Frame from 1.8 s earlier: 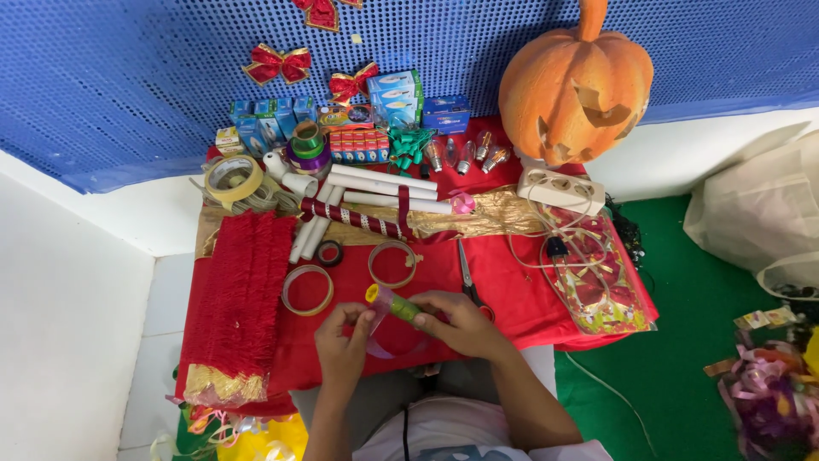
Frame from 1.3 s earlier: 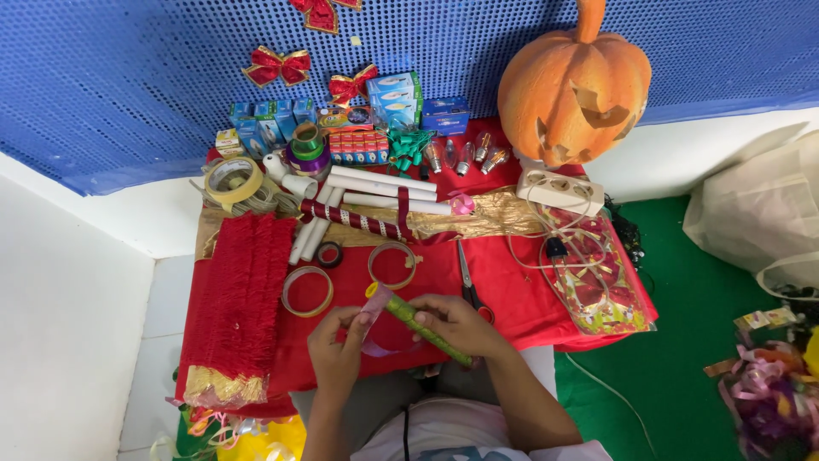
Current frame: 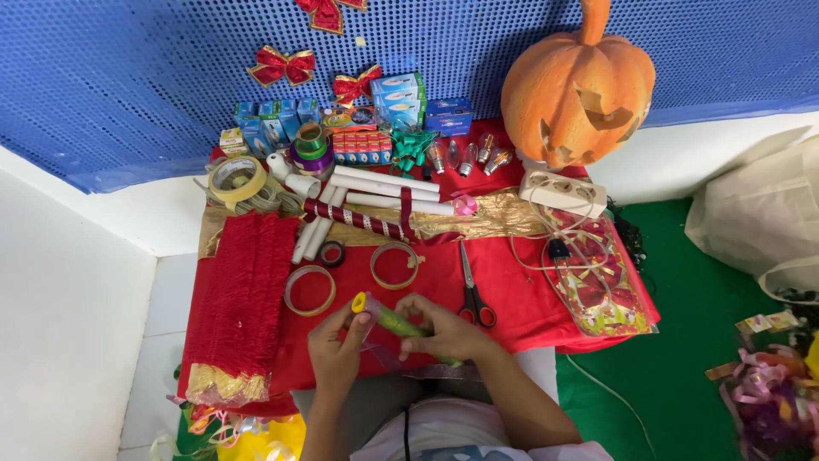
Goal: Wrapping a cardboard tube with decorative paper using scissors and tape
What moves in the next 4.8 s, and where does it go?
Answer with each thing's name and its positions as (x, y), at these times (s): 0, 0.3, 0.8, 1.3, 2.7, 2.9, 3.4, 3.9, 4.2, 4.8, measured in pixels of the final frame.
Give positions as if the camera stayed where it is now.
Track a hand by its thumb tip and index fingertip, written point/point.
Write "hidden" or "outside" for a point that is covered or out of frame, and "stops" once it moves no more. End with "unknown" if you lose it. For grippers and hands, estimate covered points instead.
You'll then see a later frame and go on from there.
green-wrapped tube with yellow tip: (404, 329) (416, 319) (419, 322) (422, 324) (389, 334) (385, 326) (396, 314) stops
sheer pink ribbon: (369, 327) (367, 316) (368, 314) (374, 314) (363, 326) (353, 319) (368, 306) (362, 304) (366, 305) (384, 300)
left hand: (366, 315)/(368, 310) (362, 315)/(363, 311) (363, 312)/(367, 312) (373, 315)/(377, 318) (362, 317)/(362, 328) (353, 315)/(351, 326) (370, 315)/(372, 320) (362, 309)/(366, 315) (369, 311)/(373, 319) (388, 304)/(394, 311)
right hand: (401, 345)/(398, 319) (409, 329)/(407, 309) (414, 329)/(410, 312) (416, 327)/(410, 314) (399, 347)/(381, 327) (395, 339)/(385, 317) (401, 321)/(392, 303) stops

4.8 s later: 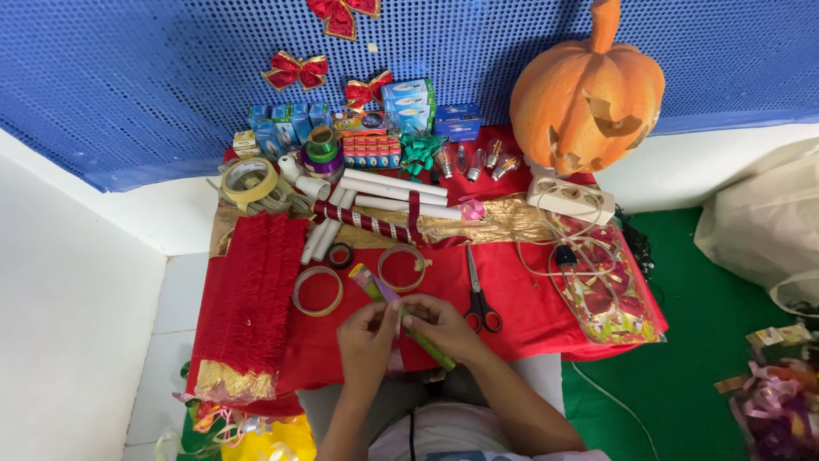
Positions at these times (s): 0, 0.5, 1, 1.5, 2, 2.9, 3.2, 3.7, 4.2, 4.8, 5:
green-wrapped tube with yellow tip: (401, 315) (394, 296) (409, 279) (406, 288) (414, 309) (410, 311) (417, 315) (417, 330) (399, 313) (403, 310) (406, 310)
left hand: (395, 305)/(401, 312) (380, 307)/(387, 318) (380, 310)/(387, 312) (384, 309)/(391, 311) (387, 309)/(391, 312) (394, 312)/(394, 313) (382, 312)/(385, 310) (393, 318)/(395, 333) (381, 311)/(382, 315) (384, 313)/(381, 296) (386, 311)/(385, 299)
right hand: (403, 320)/(395, 305) (404, 314)/(400, 292) (420, 295)/(426, 278) (417, 309)/(417, 288) (419, 315)/(411, 299) (413, 313)/(404, 300) (423, 315)/(410, 304) (425, 322)/(402, 338) (407, 338)/(397, 304) (416, 329)/(404, 310) (422, 325)/(405, 312)

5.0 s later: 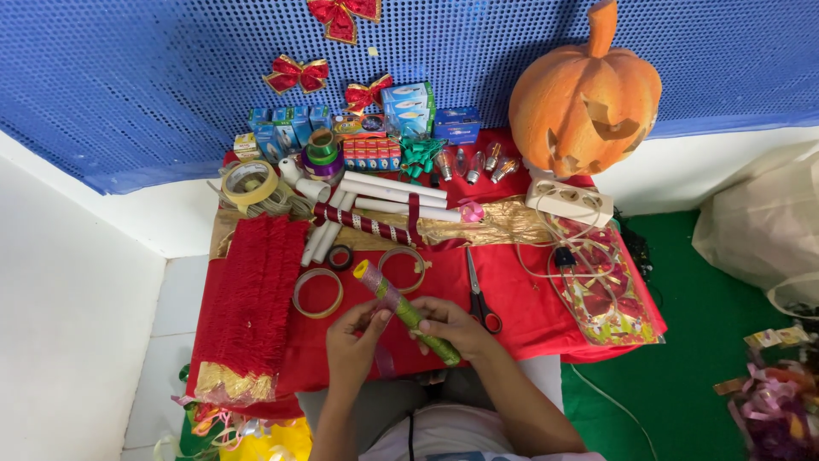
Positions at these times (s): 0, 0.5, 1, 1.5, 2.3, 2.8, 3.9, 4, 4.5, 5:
green-wrapped tube with yellow tip: (406, 312) (402, 316) (389, 306) (394, 305) (400, 305) (397, 307) (384, 299) (384, 298) (391, 293) (396, 296)
left hand: (386, 313)/(384, 301) (385, 314)/(387, 303) (375, 309)/(376, 305) (378, 309)/(377, 319) (383, 310)/(382, 305) (383, 308)/(390, 301) (374, 305)/(372, 303) (374, 306)/(374, 301) (382, 300)/(383, 292) (387, 298)/(389, 290)
right hand: (421, 327)/(405, 314) (417, 324)/(401, 325) (408, 331)/(402, 310) (412, 324)/(401, 313) (421, 319)/(398, 322) (419, 319)/(396, 324) (407, 321)/(397, 311) (409, 319)/(398, 312) (413, 308)/(398, 306) (418, 314)/(405, 306)

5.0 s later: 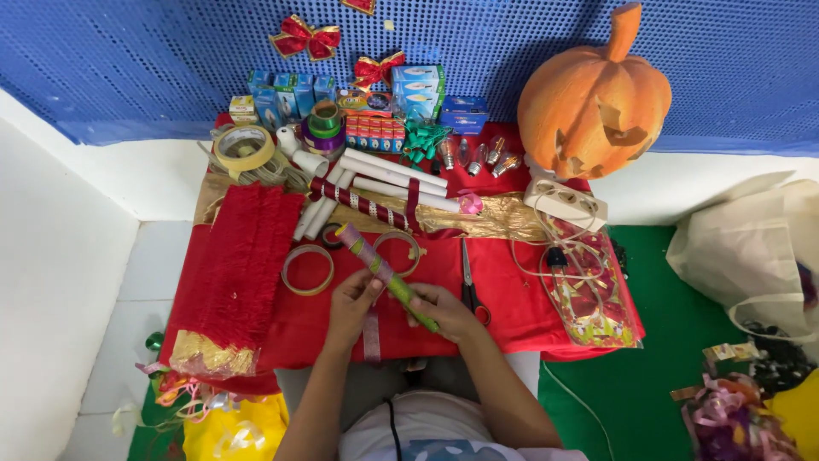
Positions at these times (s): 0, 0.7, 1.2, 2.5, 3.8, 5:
left hand: (379, 279)/(381, 272) (383, 282)/(388, 279) (383, 283)/(384, 273) (374, 278)/(375, 268) (384, 283)/(383, 279) (384, 280)/(383, 290)
right hand: (408, 298)/(395, 289) (409, 298)/(404, 281) (410, 296)/(402, 286) (405, 308)/(400, 278) stops

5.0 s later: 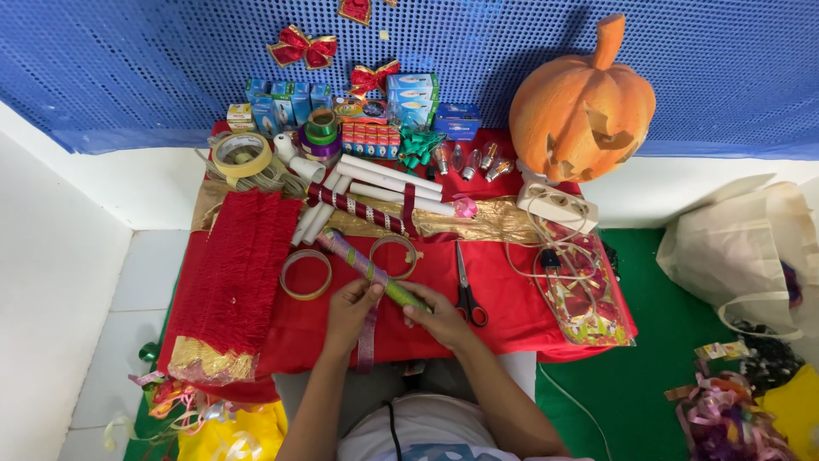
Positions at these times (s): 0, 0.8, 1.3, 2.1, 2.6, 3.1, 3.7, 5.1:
left hand: (384, 283)/(382, 293) (384, 286)/(385, 286) (383, 284)/(383, 275) (383, 284)/(383, 275) (379, 285)/(383, 278) (385, 286)/(387, 278) (385, 289)/(387, 281) (391, 295)/(383, 302)

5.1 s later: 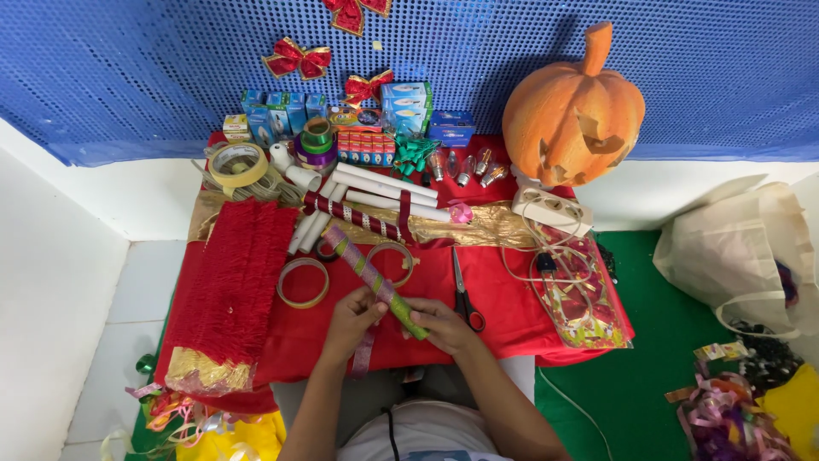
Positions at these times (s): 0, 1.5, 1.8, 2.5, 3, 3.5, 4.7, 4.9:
left hand: (388, 302)/(380, 309) (388, 299)/(385, 303) (394, 301)/(390, 303) stops
right hand: (410, 313)/(393, 297) (409, 310)/(395, 291) (413, 310)/(397, 295) (409, 306)/(395, 295) (398, 318)/(399, 303) (406, 312)/(399, 299) (406, 315)/(391, 314) (405, 305)/(392, 301)

